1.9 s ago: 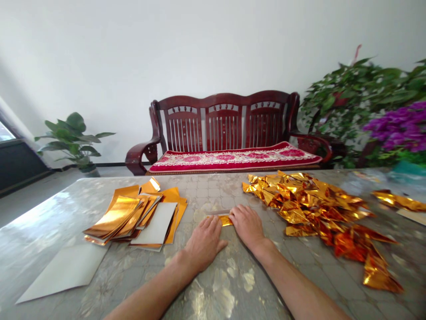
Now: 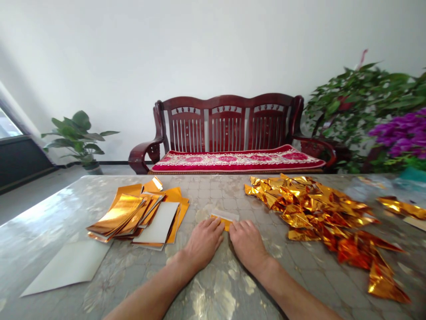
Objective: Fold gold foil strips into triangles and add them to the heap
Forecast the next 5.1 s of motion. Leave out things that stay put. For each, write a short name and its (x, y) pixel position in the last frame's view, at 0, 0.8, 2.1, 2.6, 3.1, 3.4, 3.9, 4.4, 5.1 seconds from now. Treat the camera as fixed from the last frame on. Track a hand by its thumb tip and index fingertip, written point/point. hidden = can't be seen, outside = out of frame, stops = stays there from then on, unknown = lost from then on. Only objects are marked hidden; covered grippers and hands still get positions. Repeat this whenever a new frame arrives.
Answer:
left hand: (221, 236)/(225, 228) (222, 231)/(224, 233) (216, 227)/(220, 230) (218, 229)/(221, 230) (217, 229)/(219, 234) (214, 231)/(218, 235) (212, 232)/(217, 236) (215, 231)/(215, 237) (218, 228)/(215, 233)

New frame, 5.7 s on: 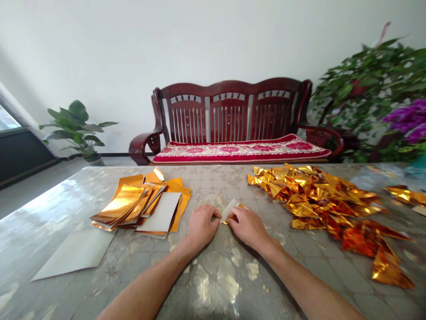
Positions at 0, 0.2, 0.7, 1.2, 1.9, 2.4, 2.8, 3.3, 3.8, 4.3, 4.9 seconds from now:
left hand: (216, 219)/(219, 218) (208, 219)/(217, 218) (209, 225)/(220, 225) (210, 227)/(223, 226) (209, 225)/(221, 226) (212, 223)/(224, 224) (217, 225)/(227, 225) (221, 230)/(222, 231) (223, 232)/(221, 233) (222, 232)/(222, 233) (223, 231)/(226, 233)

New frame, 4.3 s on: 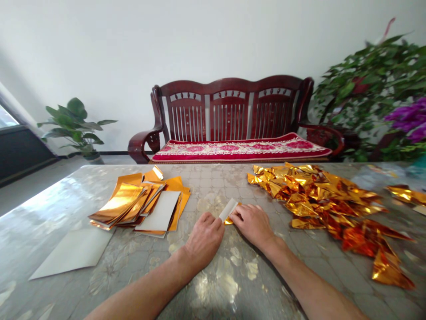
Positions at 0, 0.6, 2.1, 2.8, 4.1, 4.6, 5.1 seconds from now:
gold foil strip with white backing: (227, 216) (228, 218) (233, 216) (236, 224) (233, 225) (233, 224) (231, 220)
left hand: (221, 231)/(221, 232) (222, 230)/(225, 232) (231, 230)/(229, 231) (236, 231)/(240, 222) (233, 231)/(233, 217) (233, 229)/(232, 217) (234, 238)/(232, 238)
right hand: (233, 213)/(236, 219) (233, 214)/(236, 217) (241, 208)/(244, 210) (237, 212)/(237, 211) (237, 216)/(234, 218) stops

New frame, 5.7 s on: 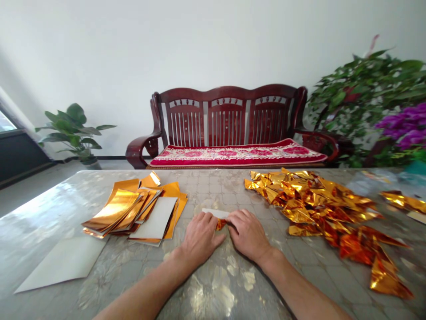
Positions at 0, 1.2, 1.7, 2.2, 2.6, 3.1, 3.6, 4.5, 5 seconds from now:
gold foil strip with white backing: (220, 220) (213, 216) stops
left hand: (222, 232)/(219, 226) (212, 219)/(210, 227) (215, 227)/(214, 232) (217, 230)/(214, 235) (213, 229)/(213, 234) (213, 230)/(212, 234) (214, 231)/(212, 234) (214, 229)/(212, 230) (212, 227)/(212, 226)
right hand: (231, 225)/(225, 223) (221, 225)/(219, 225) (223, 226)/(221, 228) (222, 226)/(222, 227) (222, 228)/(222, 227) stops

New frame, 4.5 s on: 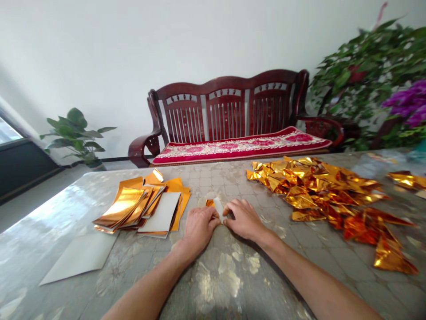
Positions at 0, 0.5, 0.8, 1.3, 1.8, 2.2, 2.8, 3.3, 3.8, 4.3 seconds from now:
left hand: (218, 219)/(217, 221) (216, 218)/(216, 217) (216, 218)/(215, 216) (216, 218)/(211, 218) (211, 218)/(210, 220) (209, 218)/(207, 221) (211, 214)/(207, 219) (213, 214)/(207, 218) (207, 212)/(207, 216) (208, 214)/(208, 216)
right hand: (227, 220)/(225, 215) (226, 220)/(225, 216) (226, 220)/(224, 215) (226, 220)/(223, 217) (226, 221)/(221, 220) (225, 221)/(221, 222) (226, 220)/(222, 216) (226, 221)/(218, 219) stops

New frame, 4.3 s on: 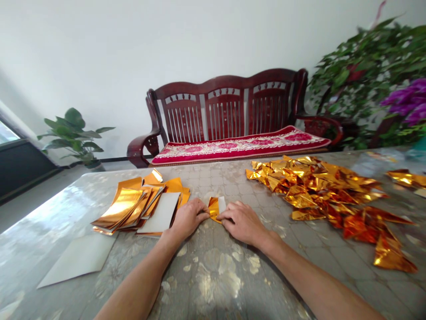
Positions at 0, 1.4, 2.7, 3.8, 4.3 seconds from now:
left hand: (208, 214)/(208, 217) (210, 216)/(216, 219) (217, 218)/(215, 218) (216, 214)/(213, 217) (212, 210)/(214, 213)
right hand: (223, 220)/(217, 220) (226, 221)/(222, 217) (226, 220)/(226, 213) (230, 220)/(221, 225) (226, 223)/(219, 227)

